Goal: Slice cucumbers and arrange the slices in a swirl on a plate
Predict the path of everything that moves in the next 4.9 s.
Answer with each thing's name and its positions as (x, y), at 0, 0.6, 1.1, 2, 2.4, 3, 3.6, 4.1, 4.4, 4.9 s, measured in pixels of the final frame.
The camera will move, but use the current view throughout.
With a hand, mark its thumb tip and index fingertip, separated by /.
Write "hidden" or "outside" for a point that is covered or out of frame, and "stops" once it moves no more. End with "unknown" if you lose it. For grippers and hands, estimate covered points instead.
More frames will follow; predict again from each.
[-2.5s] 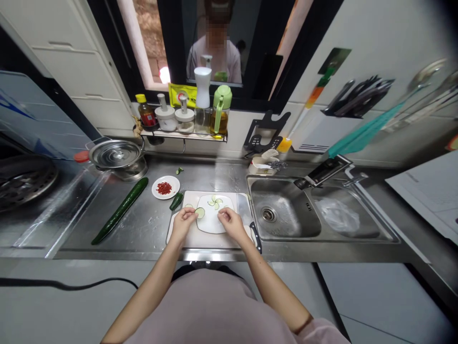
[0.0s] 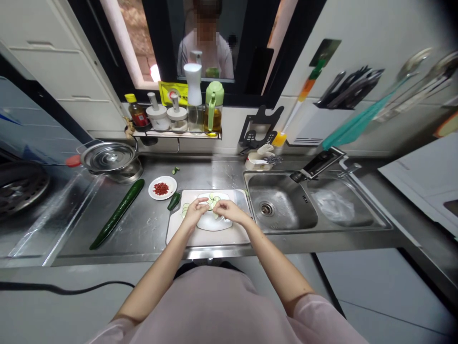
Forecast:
thin cucumber slice: (213, 206) (212, 220) (213, 217) (212, 220) stops
left hand: (210, 205)/(208, 199) (210, 217)/(211, 208) (210, 218)/(213, 211) (211, 219)/(212, 216) (211, 219)/(212, 216) (211, 218)/(213, 215) (197, 216)/(198, 216) (185, 218)/(181, 216) (184, 217)/(183, 214) (185, 218)/(187, 215)
right hand: (214, 210)/(215, 212) (213, 220)/(216, 222) (215, 221)/(217, 222) (217, 222)/(216, 220) (216, 226)/(217, 225) (217, 226)/(217, 225) (224, 221)/(223, 215) (224, 221)/(222, 217) stops

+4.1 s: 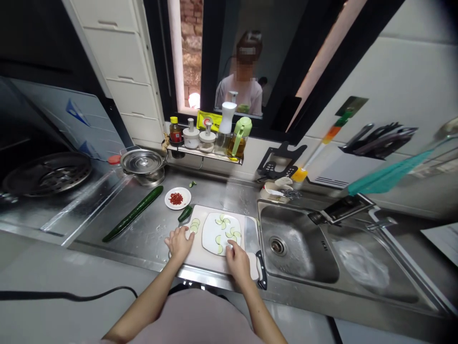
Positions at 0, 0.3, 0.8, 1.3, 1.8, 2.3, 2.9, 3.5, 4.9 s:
thin cucumber slice: (193, 229) (193, 229) (195, 230) (193, 228) (221, 217) (223, 219) (225, 222) (226, 222) (220, 229)
left hand: (191, 233)/(188, 230) (191, 232)/(190, 229) (191, 233)/(193, 231) (194, 230)/(195, 226) (217, 215)/(216, 210) (222, 214)/(221, 213) (220, 216)/(221, 215) (219, 218)/(221, 217) (216, 232)/(215, 228)
right hand: (230, 247)/(228, 241) (230, 247)/(228, 242) (229, 248)/(227, 243) (230, 248)/(227, 243) (227, 217)/(225, 213) (224, 214)/(225, 217) (224, 216)/(224, 219) (225, 219)/(226, 221) (222, 231)/(223, 233)

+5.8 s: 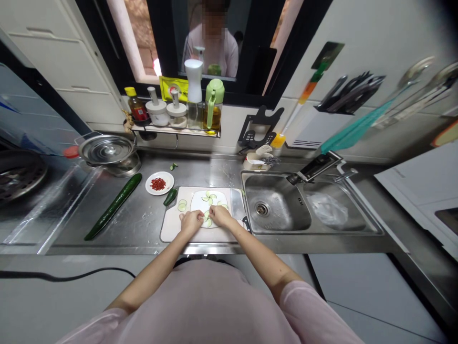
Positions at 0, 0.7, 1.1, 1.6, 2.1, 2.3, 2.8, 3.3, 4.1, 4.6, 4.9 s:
thin cucumber slice: (182, 207) (182, 207) (182, 207) (182, 207) (182, 207) (182, 207) (182, 207) (182, 207) (184, 207) (191, 202) (209, 205)
left hand: (201, 218)/(204, 217) (202, 218)/(203, 217) (201, 218)/(203, 216) (207, 215)/(205, 216) (207, 211)/(204, 213) (192, 203)/(190, 203) (172, 207)/(171, 206) (180, 207)/(178, 204) (182, 207)/(181, 205) (193, 200)/(193, 199) (209, 204)/(207, 202)
right hand: (211, 215)/(210, 214) (211, 215)/(211, 214) (214, 212)/(214, 211) (216, 217)/(218, 214) (219, 210)/(220, 209) (235, 199)/(234, 198) (244, 205)/(242, 205) (243, 208)/(242, 209) (238, 210)/(235, 212) (231, 206)/(228, 205) (215, 208)/(211, 204)

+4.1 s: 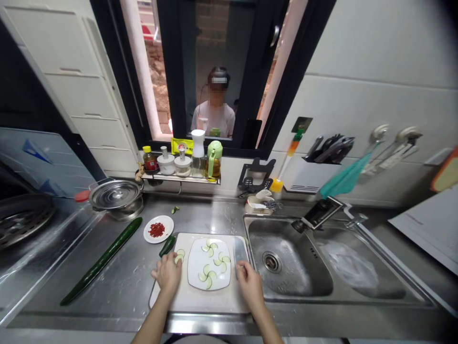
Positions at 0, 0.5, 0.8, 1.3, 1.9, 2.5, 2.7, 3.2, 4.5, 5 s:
thin cucumber slice: (178, 259) (186, 254) (206, 259) (204, 265) (207, 259) (204, 252) (205, 250) (205, 250) (197, 260) (194, 261)
left hand: (177, 259)/(176, 256) (189, 251)/(190, 250) (206, 258)/(204, 255) (206, 267)/(202, 261) (206, 259)/(205, 258) (202, 248)/(202, 247) (203, 247)/(203, 245) (202, 247)/(202, 244) (198, 253)/(195, 244) (192, 255)/(193, 246)
right hand: (238, 266)/(236, 268) (230, 260)/(228, 258) (213, 263)/(208, 257) (211, 267)/(206, 268) (208, 257)/(209, 262) (204, 246)/(206, 252) (205, 243)/(207, 250) (204, 242)/(206, 249) (201, 258)/(202, 261) (197, 260)/(197, 263)

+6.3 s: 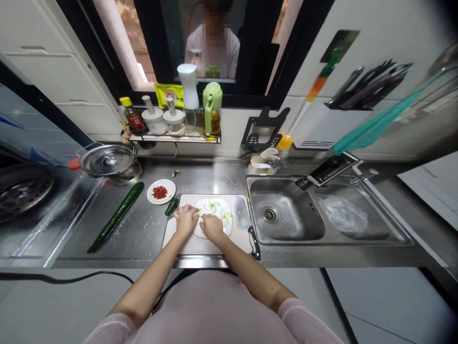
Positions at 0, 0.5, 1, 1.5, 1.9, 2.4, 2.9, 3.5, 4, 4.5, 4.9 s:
thin cucumber slice: hidden hidden (185, 212) (185, 212) (185, 212) (186, 212) (187, 211) (198, 203) (203, 205) (206, 206) (208, 209)
left hand: (197, 214)/(199, 211) (197, 215)/(199, 212) (183, 209)/(182, 202) unknown
right hand: (202, 221)/(204, 219) (203, 221)/(203, 218) (217, 206)/(216, 204) (248, 217)/(245, 215) (248, 221)/(246, 220) (241, 224)/(239, 223) (237, 222)/(235, 222) (218, 202)/(217, 200) (207, 200)/(207, 202) (206, 200)/(208, 203) (208, 201)/(210, 205)

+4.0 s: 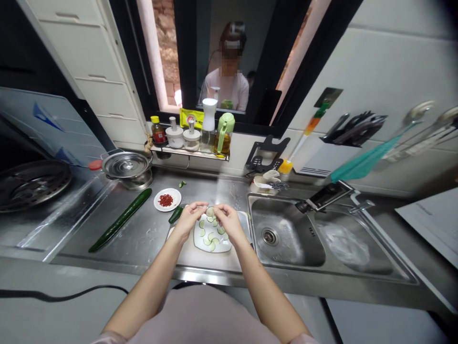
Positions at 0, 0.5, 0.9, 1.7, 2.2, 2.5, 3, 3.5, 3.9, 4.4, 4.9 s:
thin cucumber slice: (210, 212) (213, 214) (214, 217) (215, 217) (213, 214) (213, 215) (207, 218) (203, 222) (202, 225) stops
left hand: (208, 208)/(208, 205) (212, 211)/(210, 210) (212, 212)/(212, 211) (211, 215)/(213, 211) (211, 212)/(209, 206) (211, 214)/(209, 204) (206, 218)/(203, 213) (200, 224)/(200, 219) (197, 228)/(198, 224) stops
right hand: (214, 209)/(214, 211) (214, 208)/(214, 212) (215, 209)/(216, 214) (215, 210)/(214, 215) (214, 213)/(216, 218) (214, 212)/(216, 219) (212, 216)/(214, 220) (208, 221)/(212, 223) (208, 225)/(209, 226) stops

